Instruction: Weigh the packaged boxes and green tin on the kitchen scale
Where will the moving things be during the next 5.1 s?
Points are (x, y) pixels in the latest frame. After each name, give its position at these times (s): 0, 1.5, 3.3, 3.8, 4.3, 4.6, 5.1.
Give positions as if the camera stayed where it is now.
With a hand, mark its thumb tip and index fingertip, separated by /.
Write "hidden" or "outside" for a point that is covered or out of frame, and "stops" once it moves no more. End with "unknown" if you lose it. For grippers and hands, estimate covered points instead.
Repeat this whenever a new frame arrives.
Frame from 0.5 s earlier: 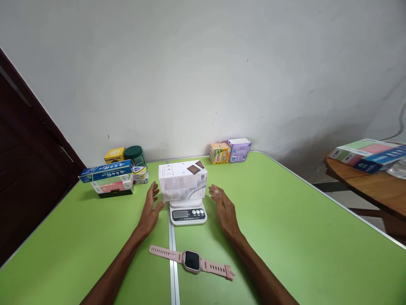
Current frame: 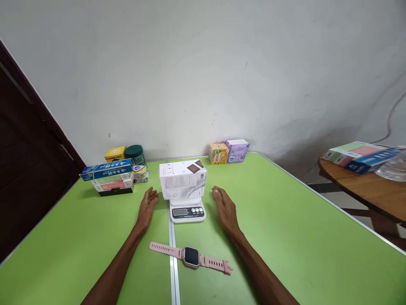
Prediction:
white carton with brown squares: (183, 180) (102, 193) stops
orange tissue pack: (218, 153) (218, 153) (232, 178) (206, 173) (183, 185) stops
purple and white packet: (237, 151) (237, 151) (262, 177) (260, 181) stops
left hand: (157, 197)/(153, 187) (103, 205)/(79, 198) (233, 190)/(227, 174) (209, 189)/(202, 170) (186, 199)/(179, 183) (183, 199)/(172, 177) (149, 193)/(151, 194)
right hand: (215, 190)/(211, 187) (115, 212)/(123, 188) (284, 174)/(267, 173) (294, 195)/(278, 195) (293, 196)/(277, 197) (293, 195)/(278, 197) (278, 197)/(263, 203)

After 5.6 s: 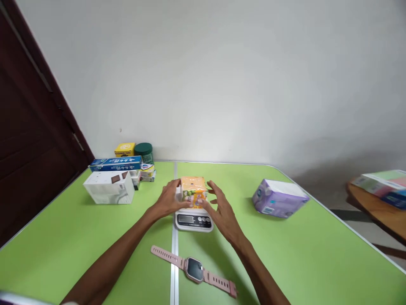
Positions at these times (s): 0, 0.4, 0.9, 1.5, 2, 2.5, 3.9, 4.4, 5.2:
orange tissue pack: (193, 191) (189, 190) (108, 207) (94, 208) stops
purple and white packet: (280, 199) (280, 199) (280, 199) (280, 199) (280, 199) (280, 194) (194, 191) (187, 192) (123, 204)
left hand: (192, 206)/(186, 182) (187, 202)/(180, 183) (105, 218)/(103, 199) (87, 214)/(74, 199) (208, 230)/(197, 202) (298, 198)/(269, 185) (159, 195)/(161, 189) (182, 200)/(174, 181) (120, 213)/(110, 200)
right hand: (201, 199)/(208, 182) (187, 195)/(194, 178) (108, 215)/(113, 195) (105, 216)/(111, 194) (263, 198)/(317, 205) (308, 208)/(294, 199) (231, 204)/(224, 199) (195, 200)/(196, 186) (127, 218)/(134, 201)

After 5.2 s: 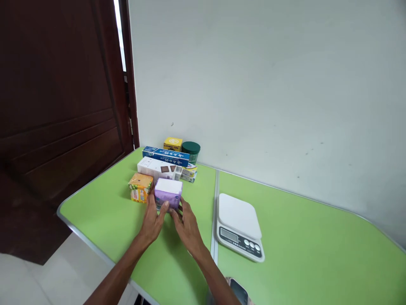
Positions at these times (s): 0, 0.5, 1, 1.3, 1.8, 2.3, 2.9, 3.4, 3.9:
orange tissue pack: (141, 187) (141, 187) (140, 189) (123, 207) (179, 215) (248, 203) (242, 205) stops
left hand: (167, 201)/(156, 185) (129, 205)/(121, 195) (141, 195)/(140, 181) (126, 218)/(121, 198) (185, 234)/(171, 203) (254, 215)/(244, 195) (228, 204)/(219, 194) (217, 205)/(211, 204) (241, 214)/(235, 188)
right hand: (172, 208)/(177, 194) (163, 217)/(173, 201) (135, 223)/(147, 201) (127, 233)/(139, 205) (196, 242)/(198, 217) (269, 216)/(260, 209) (291, 231)/(276, 224) (288, 238)/(279, 232) (262, 219)/(262, 206)

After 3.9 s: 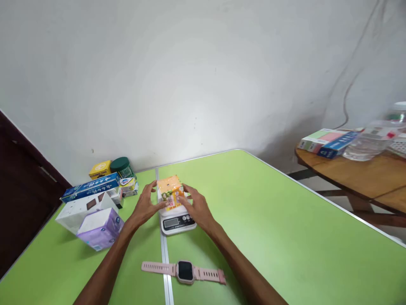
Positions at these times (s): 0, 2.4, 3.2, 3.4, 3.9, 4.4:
orange tissue pack: (171, 191) (200, 159) stops
purple and white packet: (101, 229) (102, 228) (171, 191) (216, 155) stops
left hand: (167, 202)/(159, 183) (93, 234)/(99, 224) (158, 197)/(154, 187) (136, 198)/(140, 195) (138, 202)/(142, 200) (165, 199)/(155, 176)
right hand: (180, 196)/(180, 185) (106, 235)/(111, 208) (176, 197)/(180, 179) (199, 190)/(197, 189) (200, 196)/(199, 193) (173, 203)/(189, 180)

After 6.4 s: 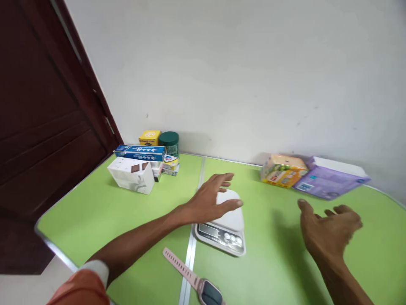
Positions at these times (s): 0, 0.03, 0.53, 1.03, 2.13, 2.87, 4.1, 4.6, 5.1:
white carton with brown squares: (132, 175) (132, 175) (129, 176) (133, 171) (223, 189) (248, 196) (331, 193) stops
left hand: (246, 202)/(238, 175) (229, 201)/(223, 175) (109, 168)/(109, 165) (104, 170)/(114, 164) (174, 183)/(177, 181) (241, 204)/(232, 177) (351, 242)/(296, 176) (122, 167)/(109, 165) (120, 152)/(122, 150)
right hand: (298, 192)/(334, 194) (291, 190)/(323, 189) (134, 185)/(148, 169) unknown

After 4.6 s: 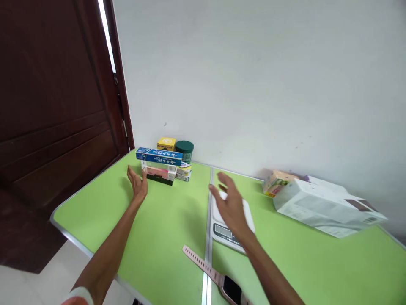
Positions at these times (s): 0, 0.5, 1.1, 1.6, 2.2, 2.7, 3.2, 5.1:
blue toothpaste box: (159, 156) (158, 154) (234, 194) (237, 201) (241, 207) (332, 232) (347, 234) (284, 223)
left hand: (145, 167)/(129, 164) (143, 152)/(142, 151) (206, 201)/(197, 181) (199, 201)/(193, 190) (206, 209)/(199, 189) (288, 233)/(265, 199) (311, 237)/(283, 205) (151, 163)/(148, 158)
right hand: (210, 183)/(216, 171) (173, 157)/(180, 151) (264, 205)/(271, 197) unknown

